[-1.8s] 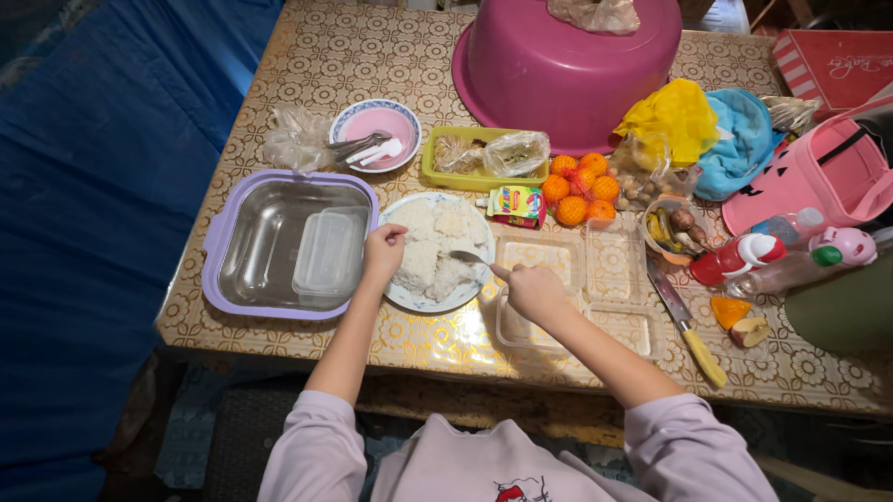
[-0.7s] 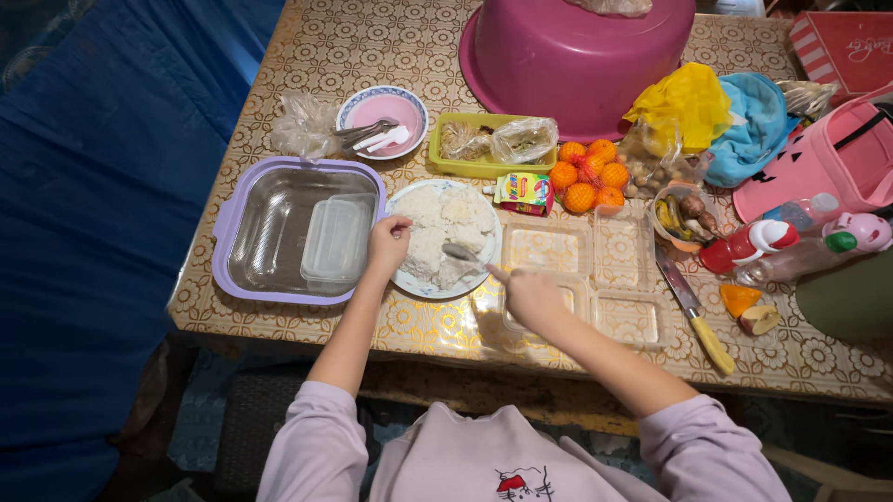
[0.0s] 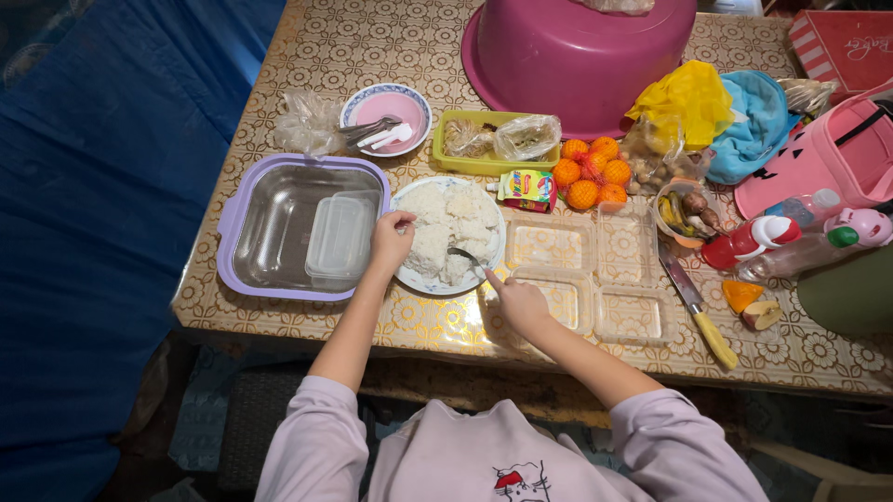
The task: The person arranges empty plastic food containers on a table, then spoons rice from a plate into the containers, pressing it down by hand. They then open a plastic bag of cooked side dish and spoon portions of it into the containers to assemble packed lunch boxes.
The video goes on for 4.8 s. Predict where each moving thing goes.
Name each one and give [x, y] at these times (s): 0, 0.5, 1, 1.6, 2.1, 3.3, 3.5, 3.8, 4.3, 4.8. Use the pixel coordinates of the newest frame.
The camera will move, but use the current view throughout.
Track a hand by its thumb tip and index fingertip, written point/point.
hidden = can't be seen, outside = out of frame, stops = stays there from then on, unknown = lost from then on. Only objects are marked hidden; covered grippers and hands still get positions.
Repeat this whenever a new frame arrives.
metal spoon: [470, 259] [500, 267] [490, 273] [482, 276] [487, 262] [561, 221] [549, 237] [539, 239] [535, 240] [553, 224]
clump of white rice: [455, 269] [455, 269] [455, 269] [445, 266] [457, 255] [524, 239] stops
left hand: [412, 225]/[412, 219] [436, 258]/[433, 225] [437, 275]/[429, 213] [425, 276]/[421, 215] [441, 259]/[424, 195] [518, 265]/[506, 214] stops
right hand: [507, 300]/[488, 267] [525, 271]/[519, 268] [507, 272]/[504, 269] [493, 278]/[490, 273] [507, 266]/[502, 260] [590, 245]/[584, 237] [584, 269]/[560, 241] [573, 269]/[549, 243] [563, 267]/[545, 244] [591, 250]/[564, 228]

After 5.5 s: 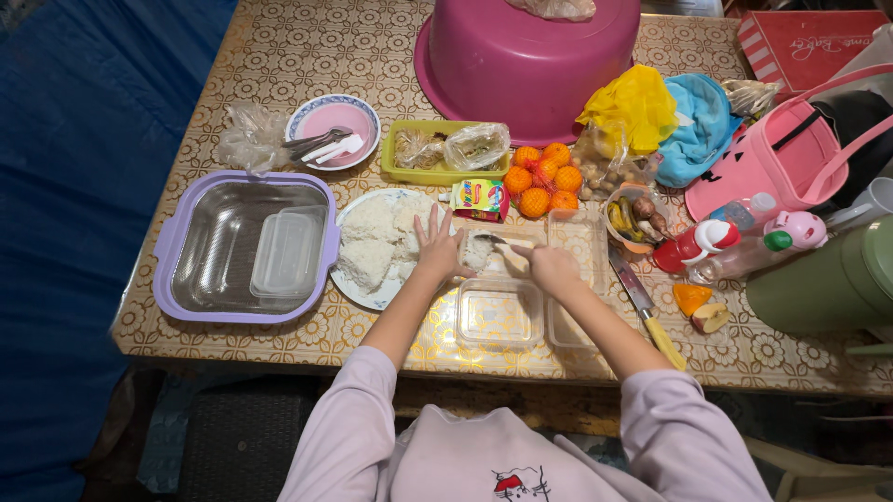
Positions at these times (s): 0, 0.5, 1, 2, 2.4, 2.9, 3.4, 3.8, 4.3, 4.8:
metal spoon: [501, 243] [498, 252] [499, 259] [443, 265] [444, 274] [452, 270] [510, 276] [511, 313] [504, 294] [494, 308]
clump of white rice: hidden hidden hidden [417, 275] [413, 269] [424, 258] [477, 265] [478, 312] stops
left hand: [472, 282]/[461, 231] [471, 280]/[461, 230] [471, 278]/[460, 233] [405, 295]/[393, 228] [401, 277]/[379, 216] [413, 271]/[397, 216] [442, 252]/[439, 250] [453, 302]/[450, 304] [457, 302]/[455, 301] [455, 298]/[452, 297]
right hand: [533, 264]/[513, 247] [528, 262]/[512, 260] [533, 268]/[514, 262] [471, 278]/[457, 271] [457, 278]/[450, 273] [473, 277]/[463, 271] [534, 283]/[523, 276] [535, 315]/[517, 310] [544, 317]/[517, 298] [533, 334]/[506, 312]

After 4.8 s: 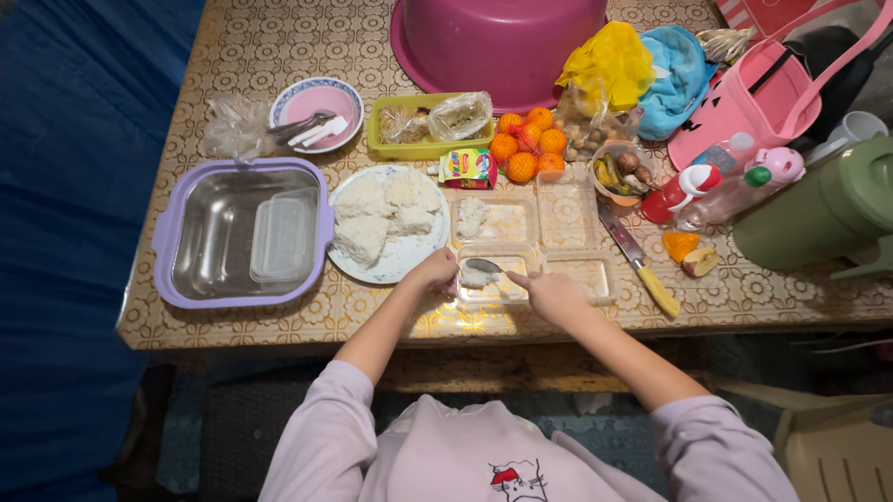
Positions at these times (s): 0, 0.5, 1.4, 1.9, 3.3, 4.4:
metal spoon: [495, 269] [492, 272] [501, 272] [503, 281] [510, 268] [513, 262]
right hand: [536, 289]/[508, 272] [520, 301]/[505, 276] [536, 283]/[518, 277] [541, 283]/[523, 283] [541, 276]/[524, 269] [547, 273]/[531, 266]

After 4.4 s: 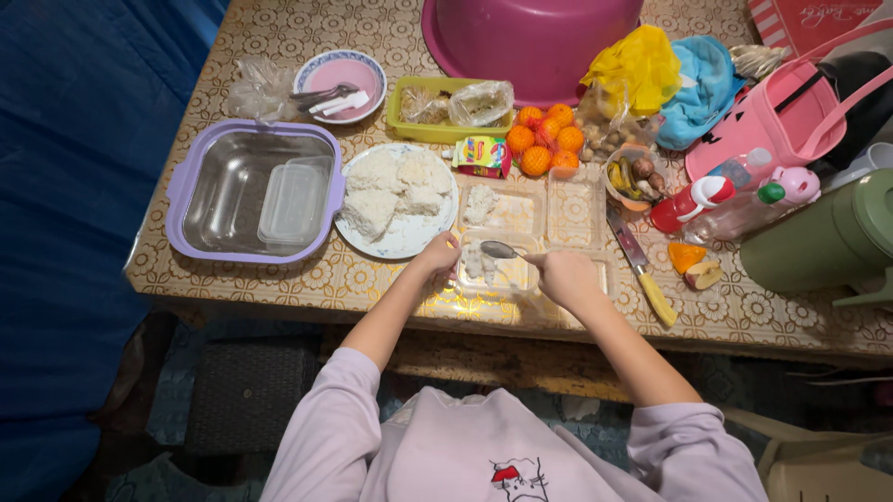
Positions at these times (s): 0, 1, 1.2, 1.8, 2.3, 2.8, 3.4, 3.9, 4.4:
metal spoon: [511, 252] [499, 259] [501, 255] [454, 186] [449, 215] [441, 226] [445, 221] [517, 200] [615, 231]
clump of white rice: hidden hidden hidden [421, 204] [421, 204] [417, 212] [419, 204] [490, 180] [590, 212]
left hand: [459, 253]/[458, 249] [459, 255]/[457, 250] [459, 255]/[457, 251] [423, 230]/[414, 224] [407, 229]/[397, 220] [404, 223]/[393, 218] [392, 194]/[391, 195] [413, 181]/[412, 171] [534, 219]/[530, 218]
right hand: [544, 267]/[528, 259] [536, 275]/[515, 264] [530, 269]/[515, 261] [482, 209]/[468, 194] [461, 219]/[452, 213] [456, 233]/[448, 228] [460, 228]/[452, 222] [534, 215]/[524, 204] [630, 242]/[620, 232]

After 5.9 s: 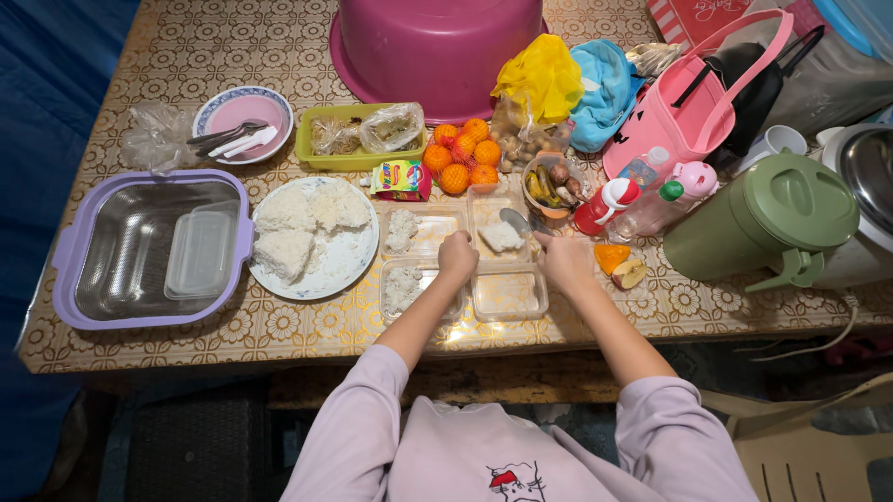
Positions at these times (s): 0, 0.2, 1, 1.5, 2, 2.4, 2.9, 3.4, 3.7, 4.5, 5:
metal spoon: [523, 226] [522, 225] [502, 246] [511, 237] [504, 246] [516, 238] [512, 242] [527, 231] [519, 237] [508, 224] [506, 232]
right hand: [547, 250]/[536, 234] [548, 250]/[537, 234] [516, 269]/[515, 255] [526, 271]/[522, 245] [519, 270]/[516, 255] [533, 268]/[528, 245] [525, 268]/[522, 252] [557, 249]/[541, 241] [546, 243]/[545, 246] [534, 248]/[524, 234] [528, 267]/[519, 242]

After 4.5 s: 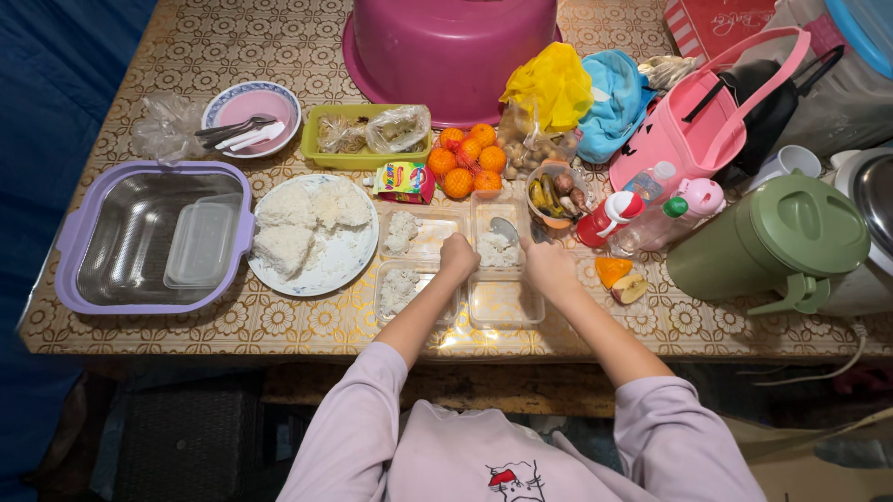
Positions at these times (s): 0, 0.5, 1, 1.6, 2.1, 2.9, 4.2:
metal spoon: [511, 233] [508, 241] [514, 243] [505, 249] [527, 255] [510, 235] [340, 219]
left hand: [472, 256]/[466, 252] [472, 258]/[465, 251] [472, 261]/[465, 252] [471, 258]/[464, 250] [472, 257]/[465, 249] [463, 249]/[463, 246] [297, 248]/[296, 241]
right hand: [536, 259]/[526, 244] [528, 278]/[521, 251] [542, 262]/[527, 247] [523, 264]/[524, 268] [554, 264]/[537, 257] [536, 248]/[525, 240] [369, 247]/[355, 229]

